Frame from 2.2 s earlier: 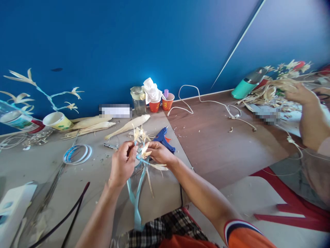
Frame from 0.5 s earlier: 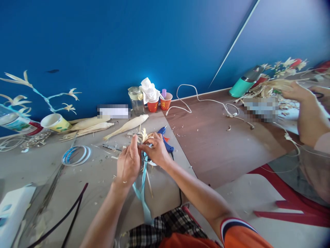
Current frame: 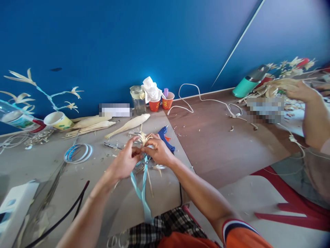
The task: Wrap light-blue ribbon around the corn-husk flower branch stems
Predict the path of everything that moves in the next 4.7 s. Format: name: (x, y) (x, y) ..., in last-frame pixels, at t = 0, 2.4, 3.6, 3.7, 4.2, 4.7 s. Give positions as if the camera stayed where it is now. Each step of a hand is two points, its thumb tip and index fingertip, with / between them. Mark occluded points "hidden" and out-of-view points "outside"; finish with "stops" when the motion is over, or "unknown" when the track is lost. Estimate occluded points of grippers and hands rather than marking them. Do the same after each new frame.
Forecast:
corn-husk flower branch with blue-wrapped stems: (142, 146) (103, 145) (134, 142) (135, 143) (140, 141) (150, 132)
light-blue ribbon: (144, 185) (145, 190) (153, 184) (154, 185) (162, 190) (164, 186)
left hand: (142, 154)/(140, 138) (105, 148)/(92, 143) (131, 145)/(127, 143) (131, 145)/(127, 144) (137, 147)/(133, 141) (121, 151)/(122, 143)
right hand: (141, 148)/(143, 152) (156, 196)/(147, 207) (138, 144)/(131, 142) (136, 147)/(131, 145) (140, 146)/(138, 149) (149, 137)/(147, 141)

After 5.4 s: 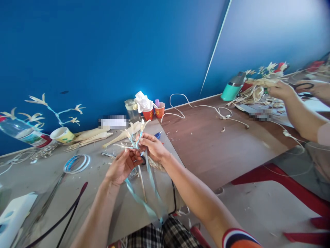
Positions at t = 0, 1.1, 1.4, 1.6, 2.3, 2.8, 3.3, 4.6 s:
corn-husk flower branch with blue-wrapped stems: (134, 143) (126, 147) (128, 146) (128, 146) (125, 150) (126, 149) (125, 151) (123, 152)
left hand: (130, 149)/(136, 152) (131, 149)/(129, 147) (128, 149)/(124, 147) (128, 150)/(123, 145) (123, 151)/(121, 150) (129, 154)/(130, 148) (133, 150)/(131, 149) (132, 153)/(130, 148)
right hand: (138, 140)/(138, 142) (134, 143)/(138, 148) (135, 142)/(139, 147) (136, 142)/(139, 146) (134, 146)/(138, 149) (134, 145)/(137, 148) (132, 146)/(137, 150) (136, 148)/(138, 152)

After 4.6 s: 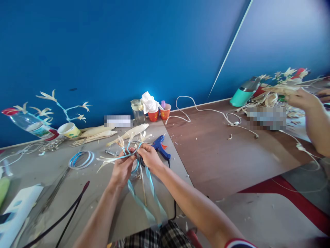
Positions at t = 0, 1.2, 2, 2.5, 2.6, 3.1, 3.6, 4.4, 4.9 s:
corn-husk flower branch with blue-wrapped stems: (127, 154) (128, 154) (128, 154) (123, 165) (123, 165) (122, 164) (123, 164) (121, 165) (120, 164)
left hand: (136, 155)/(134, 150) (134, 154)/(135, 152) (133, 152)/(135, 150) (131, 155)/(130, 154) (130, 154)/(130, 153) (129, 153)/(129, 150) (130, 156)/(129, 155) unknown
right hand: (140, 150)/(141, 154) (136, 150)/(138, 154) (133, 152)/(137, 156) unknown

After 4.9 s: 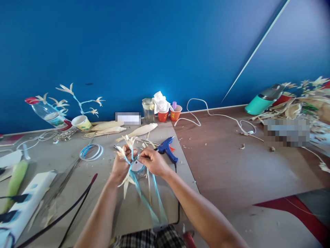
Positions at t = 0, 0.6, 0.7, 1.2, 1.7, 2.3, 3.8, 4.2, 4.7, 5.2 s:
corn-husk flower branch with blue-wrapped stems: (129, 162) (102, 153) (100, 151) (125, 158) (140, 158) (144, 161) (125, 151) (129, 152) (133, 150) (117, 150)
light-blue ribbon: (157, 193) (159, 142) (158, 141) (127, 196) (146, 192) (154, 192) (137, 189) (135, 190) (141, 188) (136, 190)
left hand: (140, 152)/(134, 151) (111, 144)/(107, 146) (104, 143)/(98, 147) (125, 149)/(120, 149) (139, 153)/(135, 150) (141, 157)/(141, 157) (121, 148)/(120, 147) (124, 149)/(124, 149) (128, 151)/(130, 150) (116, 148)/(111, 147)
right hand: (139, 159)/(141, 161) (174, 136)/(171, 132) (173, 136)/(172, 132) (148, 145)/(146, 144) (139, 158)/(142, 156) (160, 140)/(151, 136) (150, 149)/(150, 145) (135, 168)/(132, 162) (141, 175)/(134, 165) (139, 175)/(131, 172)

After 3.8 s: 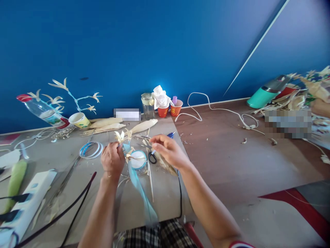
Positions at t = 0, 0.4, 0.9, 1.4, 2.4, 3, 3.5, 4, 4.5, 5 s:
corn-husk flower branch with blue-wrapped stems: (125, 148) (129, 149) (133, 148) (116, 148) (138, 145) (142, 145) (142, 138) (139, 138) (139, 140) (141, 144)
light-blue ribbon: (138, 186) (137, 188) (143, 186) (138, 187) (143, 186) (144, 186) (149, 183) (156, 183) (147, 189) (149, 187)
left hand: (120, 145)/(120, 144) (124, 147)/(124, 146) (128, 148)/(130, 147) (115, 146)/(110, 145) (139, 148)/(138, 148) (140, 151)/(138, 149) (143, 141)/(138, 140) (143, 141)/(137, 141) (140, 144)/(134, 144) (141, 145)/(138, 145)
right hand: (151, 146)/(150, 142) (136, 166)/(133, 159) (142, 174)/(135, 163) (141, 172)/(132, 169) (147, 149)/(148, 154) (147, 146)/(149, 149) (144, 148)/(148, 144) (151, 148)/(152, 141) (145, 152)/(144, 146) (143, 149)/(144, 150)

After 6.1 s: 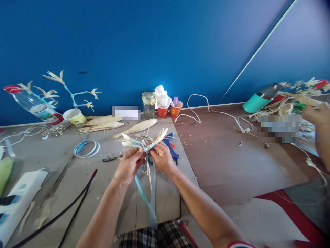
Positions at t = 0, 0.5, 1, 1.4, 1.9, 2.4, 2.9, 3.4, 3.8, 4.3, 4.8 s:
corn-husk flower branch with blue-wrapped stems: (144, 146) (145, 147) (147, 147) (148, 147) (147, 146) (149, 148) (149, 147) (142, 142) (141, 143) (149, 155) (156, 167)
light-blue ribbon: (154, 187) (154, 188) (154, 188) (153, 189) (154, 188) (154, 190) (152, 190) (148, 189) (150, 185) (156, 190) (170, 189)
left hand: (147, 150)/(141, 156) (147, 149)/(145, 154) (149, 151)/(143, 159) (151, 150)/(144, 158) (147, 151)/(145, 158) (148, 151)/(145, 159) (150, 150)/(146, 155) (142, 147)/(140, 150) (144, 149)/(143, 149) (143, 156)/(142, 159) (151, 171)/(150, 174)
right hand: (149, 149)/(144, 151) (151, 148)/(145, 151) (146, 149)/(146, 149) (147, 149)/(148, 148) (147, 147)/(149, 148) (147, 150)/(149, 150) (147, 148)/(150, 149) (145, 153)/(148, 157) (164, 138)/(161, 140) (156, 150)/(148, 152) (161, 147)/(155, 143)

